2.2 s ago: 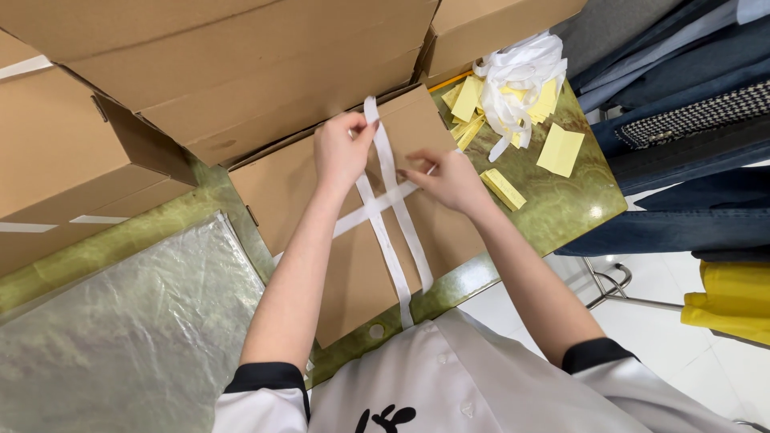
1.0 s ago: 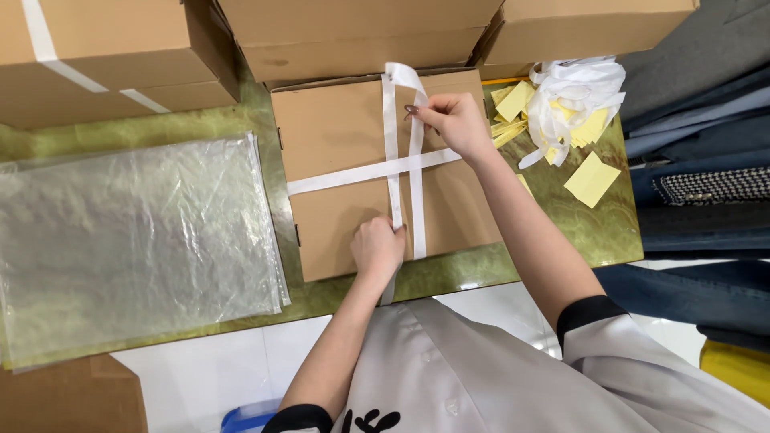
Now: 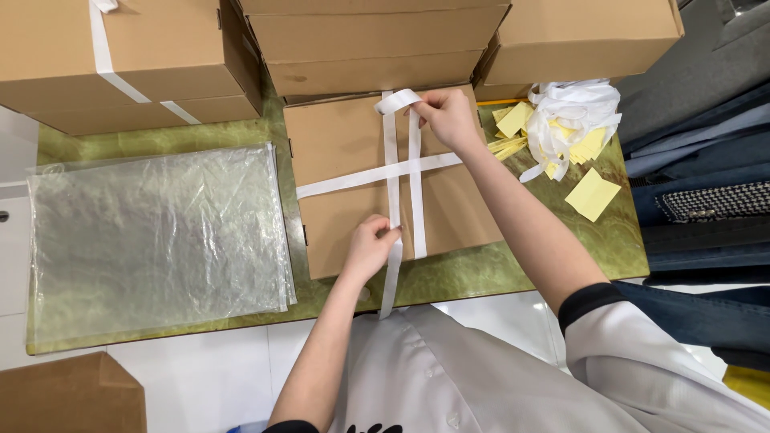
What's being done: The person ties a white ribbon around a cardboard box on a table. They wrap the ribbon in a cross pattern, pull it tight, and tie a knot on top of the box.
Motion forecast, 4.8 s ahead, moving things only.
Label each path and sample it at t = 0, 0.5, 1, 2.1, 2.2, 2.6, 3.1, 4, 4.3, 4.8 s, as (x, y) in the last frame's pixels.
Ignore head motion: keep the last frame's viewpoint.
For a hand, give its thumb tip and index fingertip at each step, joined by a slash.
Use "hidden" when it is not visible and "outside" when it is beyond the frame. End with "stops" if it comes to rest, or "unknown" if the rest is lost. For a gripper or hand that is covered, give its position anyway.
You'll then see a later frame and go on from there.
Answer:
white ribbon: (402, 170) (400, 172) (407, 179) (415, 167) (415, 166) (397, 145) (400, 150) (393, 158) (384, 162) (382, 176)
left hand: (400, 232)/(396, 237) (385, 220)/(370, 186) (381, 230)/(410, 212) (408, 144)/(412, 146) (411, 137)/(421, 136) (397, 118)/(410, 115) (395, 112)/(405, 103) (363, 114)/(391, 95) (347, 120)/(360, 109) (352, 120)/(358, 117)
right hand: (419, 107)/(414, 116) (428, 110)/(422, 119) (431, 111)/(429, 128) (412, 87)/(418, 102) (403, 86)/(407, 100) (414, 108)/(419, 57) (421, 128)/(419, 126) (406, 127)/(418, 137) (404, 131)/(411, 142) (377, 150)/(376, 158)

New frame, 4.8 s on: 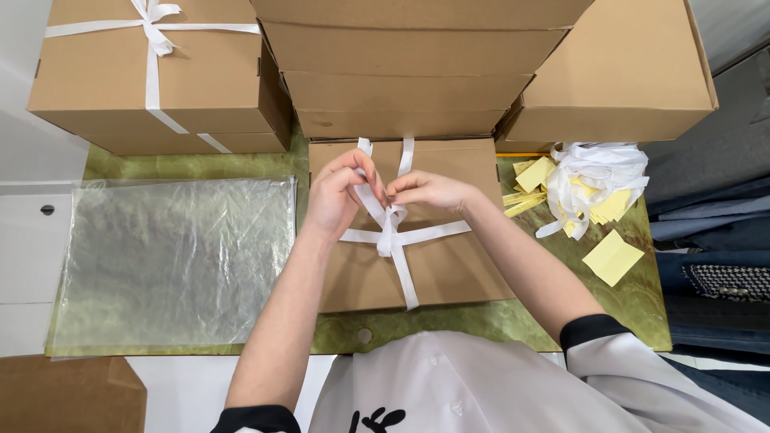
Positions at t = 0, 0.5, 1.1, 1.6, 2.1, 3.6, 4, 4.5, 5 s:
left hand: (364, 180)/(370, 178) (368, 195)/(369, 202) (298, 215)/(305, 209) (376, 216)/(381, 221) (371, 219)/(376, 224) (381, 219)/(381, 229) (377, 213)/(372, 234) (370, 210)/(375, 223) (370, 216)/(374, 223)
right hand: (389, 202)/(388, 209) (382, 218)/(377, 224) (386, 214)/(390, 222) (387, 216)/(390, 226) (383, 204)/(388, 216) (374, 170)/(370, 178) (393, 171)/(387, 163) (402, 239)/(386, 217) (404, 233)/(390, 223)

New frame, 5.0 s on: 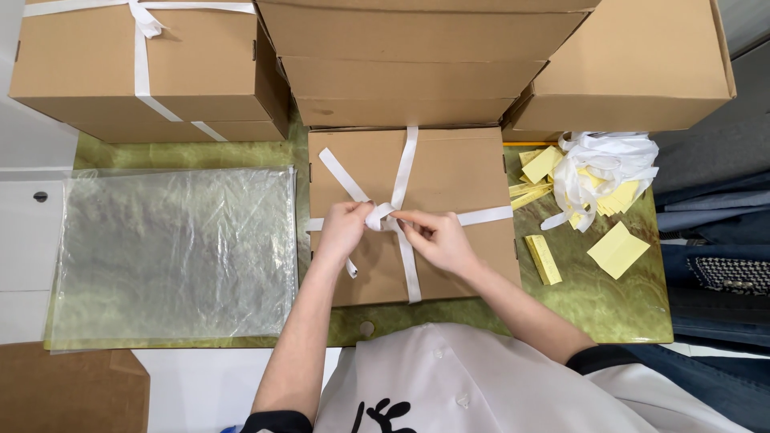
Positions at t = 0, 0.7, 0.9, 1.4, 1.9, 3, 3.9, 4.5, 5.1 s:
left hand: (371, 208)/(375, 215) (383, 213)/(387, 224) (383, 215)/(386, 225) (374, 210)/(376, 215) (363, 230)/(360, 239) (354, 244)/(350, 257) (367, 225)/(361, 244) (346, 263)/(338, 279) (351, 242)/(348, 256)
right hand: (407, 227)/(392, 217) (388, 222)/(380, 214) (391, 219)/(387, 216) (431, 200)/(440, 210) (460, 178)/(467, 184) (451, 147)/(460, 146) (439, 156)/(444, 156) (439, 160)/(446, 161) (433, 154)/(443, 141)

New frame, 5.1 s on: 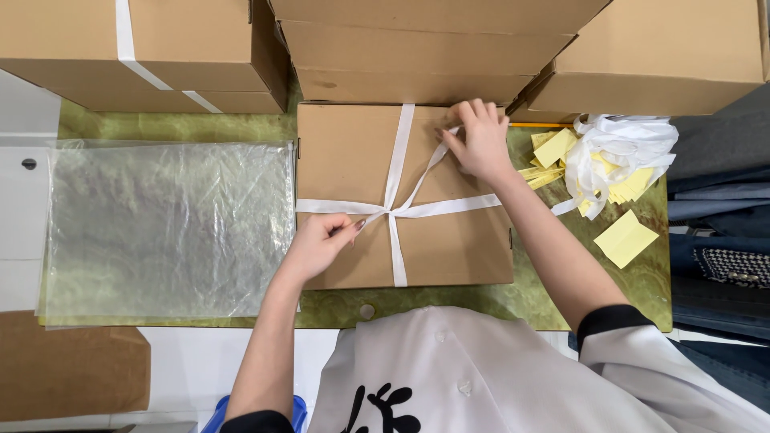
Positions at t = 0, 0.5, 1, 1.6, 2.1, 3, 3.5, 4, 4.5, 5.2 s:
left hand: (356, 230)/(353, 245) (364, 218)/(362, 219) (357, 210)/(358, 200) (381, 212)/(387, 182) (377, 205)/(387, 204) (398, 209)/(399, 205) (393, 197)/(402, 210) (398, 198)/(406, 218) (382, 190)/(394, 207) (382, 185)/(397, 202)
right hand: (445, 136)/(457, 122) (383, 222)/(379, 213) (378, 214)/(381, 212) (384, 204)/(387, 204) (389, 203)/(391, 203) (388, 205)/(389, 210) (425, 205)/(416, 187) (411, 190)/(424, 189) (401, 174)/(410, 192) (392, 205)/(392, 209)

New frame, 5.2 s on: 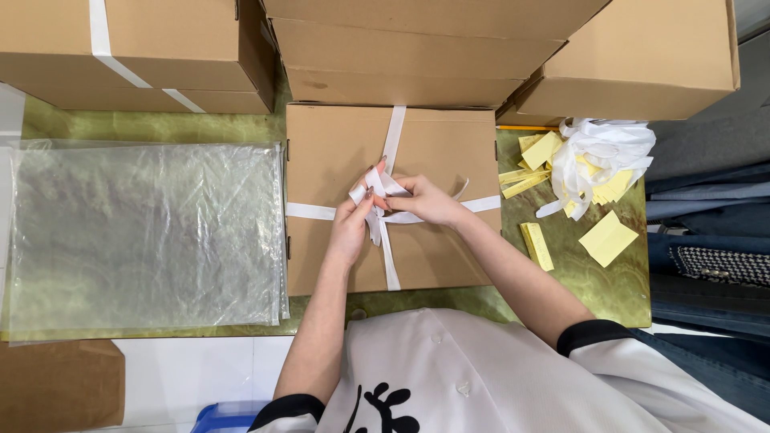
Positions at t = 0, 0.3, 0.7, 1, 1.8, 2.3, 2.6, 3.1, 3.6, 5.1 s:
left hand: (374, 187)/(390, 204) (374, 185)/(392, 202) (370, 187)/(387, 202) (365, 190)/(382, 201) (360, 205)/(366, 228) (376, 193)/(393, 184) (373, 204)/(378, 195) (368, 211)/(366, 204) (374, 209)/(366, 209) (378, 208)/(376, 210)
right hand: (383, 206)/(383, 211) (384, 197)/(388, 207) (384, 191)/(382, 199) (387, 187)/(384, 195) (383, 192)/(384, 201) (371, 205)/(381, 219) (373, 207)/(382, 220) (377, 215)/(376, 191) (379, 198)/(376, 200) (387, 202)/(381, 208)

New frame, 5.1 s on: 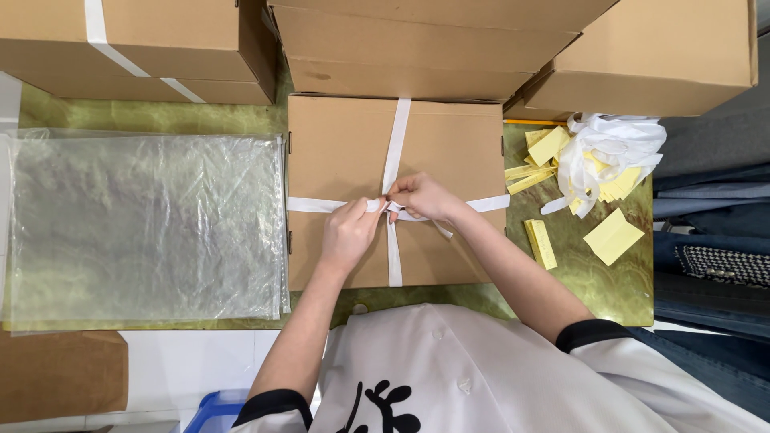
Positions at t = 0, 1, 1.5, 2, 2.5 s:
left hand: (381, 205)/(379, 207) (379, 197)/(381, 208) (382, 197)/(377, 216) (369, 187)/(376, 204) (349, 192)/(351, 203)
right hand: (391, 199)/(385, 204) (381, 172)/(378, 158) (388, 218)/(395, 213) (400, 212)/(404, 218) (422, 217)/(426, 225)

